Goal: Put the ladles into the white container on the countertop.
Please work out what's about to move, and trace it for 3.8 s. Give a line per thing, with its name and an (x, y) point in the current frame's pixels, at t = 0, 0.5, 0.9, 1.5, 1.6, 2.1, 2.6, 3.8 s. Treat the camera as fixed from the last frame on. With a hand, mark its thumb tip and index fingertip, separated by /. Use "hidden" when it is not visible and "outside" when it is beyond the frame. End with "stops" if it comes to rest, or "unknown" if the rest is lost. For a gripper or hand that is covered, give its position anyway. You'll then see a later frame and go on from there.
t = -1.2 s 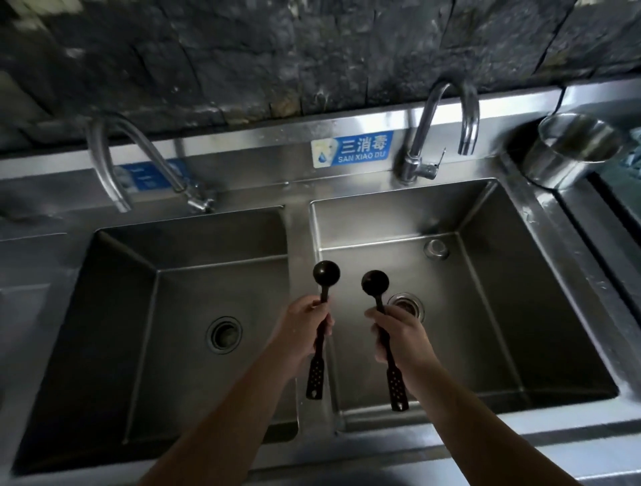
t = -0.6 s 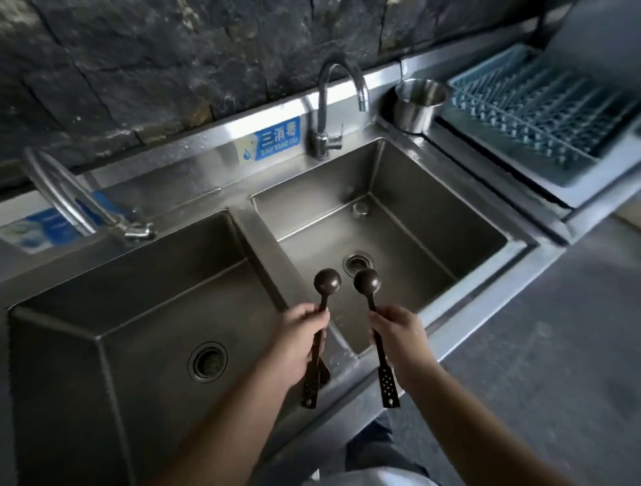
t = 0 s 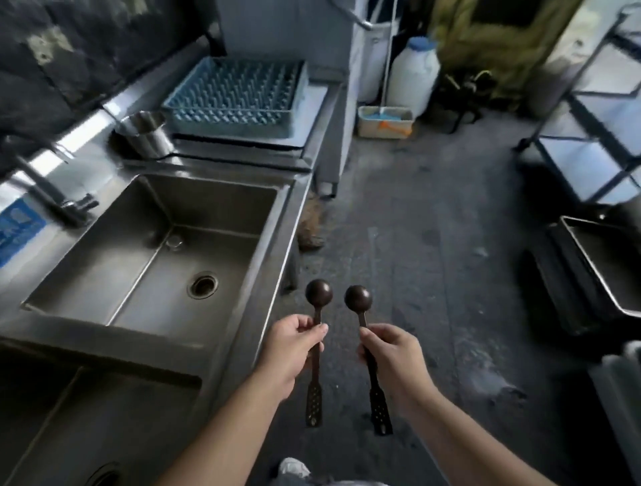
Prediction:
dark brown ladle: (317, 353) outside outside outside outside outside outside outside
dark brown ladle: (370, 359) outside outside outside outside outside outside outside
left hand: (326, 326)/(321, 329) outside outside outside outside outside outside outside
right hand: (359, 331)/(354, 338) outside outside outside outside outside outside outside

